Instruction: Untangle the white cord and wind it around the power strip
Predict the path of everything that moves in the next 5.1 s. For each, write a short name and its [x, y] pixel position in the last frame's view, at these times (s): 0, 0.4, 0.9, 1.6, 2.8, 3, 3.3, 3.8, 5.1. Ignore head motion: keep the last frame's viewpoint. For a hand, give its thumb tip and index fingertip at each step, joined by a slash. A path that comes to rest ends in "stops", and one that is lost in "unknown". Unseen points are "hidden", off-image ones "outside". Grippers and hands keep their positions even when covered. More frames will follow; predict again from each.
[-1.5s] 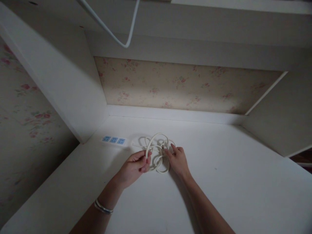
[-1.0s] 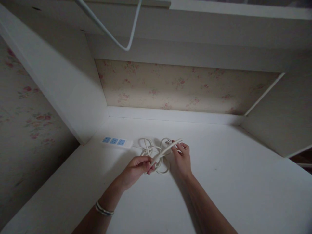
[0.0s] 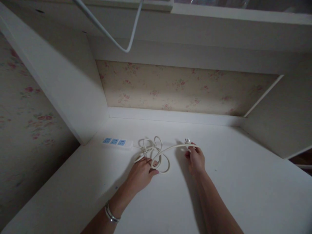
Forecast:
white power cord with plug: [157, 155] [155, 151] [155, 152] [152, 153] [157, 149] [156, 149] [153, 154] [166, 149] [160, 151]
left hand: [158, 172]/[159, 166] [158, 163]/[155, 159] [152, 157]/[149, 149] [145, 163]/[146, 153] [153, 169]/[154, 173] [153, 164]/[151, 169] [148, 159]/[144, 164] [145, 177]/[147, 181] [154, 155]/[158, 156]
right hand: [189, 144]/[190, 144] [188, 143]/[189, 143] [196, 141]/[196, 143] [189, 143]/[191, 143] [165, 149]/[158, 149] [167, 147]/[162, 148] [169, 150]/[167, 153] [185, 143]/[185, 144] [173, 144]/[168, 148]

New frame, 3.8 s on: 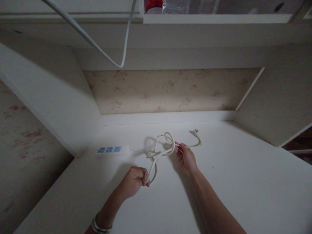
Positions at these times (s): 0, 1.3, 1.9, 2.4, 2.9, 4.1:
white power cord with plug: [161, 152] [155, 155] [153, 155] [151, 159] [149, 161] [155, 156]
left hand: [142, 184]/[143, 188] [148, 160]/[153, 161] [129, 153]/[134, 151] [119, 152]/[121, 158] [122, 151]/[123, 157] [142, 161]/[143, 158]
right hand: [180, 144]/[181, 145] [168, 147]/[163, 151] [177, 147]/[177, 145] [179, 155]/[175, 149] [174, 149]/[172, 146] [194, 140]/[193, 142]

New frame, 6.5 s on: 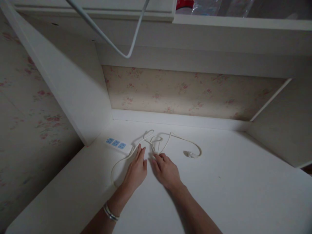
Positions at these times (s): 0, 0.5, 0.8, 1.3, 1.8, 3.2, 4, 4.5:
white power cord with plug: [156, 147] [156, 145] [158, 147] [152, 148] [154, 150] [159, 148] [157, 147] [162, 152]
left hand: [144, 160]/[145, 147] [144, 157]/[141, 144] [145, 157]/[142, 145] [154, 162]/[158, 160] [150, 159]/[153, 162] [166, 156]/[167, 155] [131, 114]/[135, 118] [181, 106]/[186, 114]
right hand: [156, 161]/[154, 156] [159, 157]/[158, 150] [164, 155]/[160, 153] [159, 159]/[158, 156] [168, 151]/[167, 149] [182, 157]/[175, 150] [188, 159]/[182, 155] [160, 155]/[157, 142]

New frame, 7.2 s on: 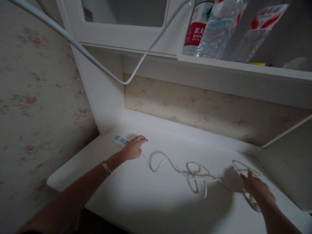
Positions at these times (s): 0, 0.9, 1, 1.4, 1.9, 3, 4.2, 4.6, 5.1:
white power cord with plug: [197, 177] [193, 182] [192, 182] [188, 179] [188, 174] [192, 182] [194, 183] [192, 185] [188, 184]
white power strip with blue sockets: [125, 142] [126, 153] [125, 156] [125, 159] [129, 185] [136, 177] [144, 198] [143, 176] [143, 178]
left hand: [139, 150]/[149, 142] [130, 161]/[131, 151] [129, 164]/[130, 153] [127, 166]/[129, 156] [128, 206]/[138, 189] [144, 193]/[146, 168] [150, 217]/[154, 192] [151, 190]/[150, 169] [141, 183]/[150, 170]
right hand: [244, 171]/[245, 175] [147, 162]/[146, 153] unknown

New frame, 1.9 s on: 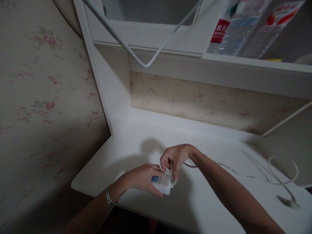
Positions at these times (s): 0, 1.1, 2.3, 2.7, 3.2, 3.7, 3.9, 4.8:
white power cord with plug: [217, 165] [214, 172] [221, 172] [213, 175] [211, 174] [212, 173] [213, 175] [217, 184]
white power strip with blue sockets: [155, 180] [162, 173] [175, 191] [169, 171] [166, 172] [166, 170] stops
left hand: [162, 199]/[166, 183] [175, 186]/[171, 163] [186, 206]/[184, 184] [181, 182]/[175, 164] [166, 178]/[173, 165] [170, 177]/[174, 153] [171, 178]/[175, 152] [171, 175]/[176, 157]
right hand: [177, 183]/[166, 174] [172, 178]/[171, 178] [182, 170]/[187, 175] [182, 180]/[184, 185] [181, 180]/[184, 185] [188, 170]/[190, 154] [192, 174]/[184, 162] [187, 184]/[182, 174]

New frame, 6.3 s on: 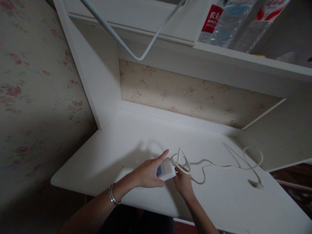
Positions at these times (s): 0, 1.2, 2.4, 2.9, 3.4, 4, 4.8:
white power cord with plug: [188, 168] [192, 146] [187, 146] [186, 148] [185, 148] [187, 152] [185, 160]
white power strip with blue sockets: [158, 171] [135, 151] [156, 169] [155, 175] [154, 163] [149, 163] [153, 167]
left hand: [162, 184]/[168, 151] [138, 158]/[142, 144] [162, 185]/[164, 162] [153, 189]/[163, 171] [155, 173]/[159, 156] [145, 168]/[152, 156] [150, 172]/[157, 155]
right hand: [172, 169]/[166, 165] [200, 141]/[197, 139] [149, 140]/[148, 146] [154, 147]/[152, 147] [155, 158]/[153, 147] [161, 175]/[167, 172] [163, 164]/[161, 170]

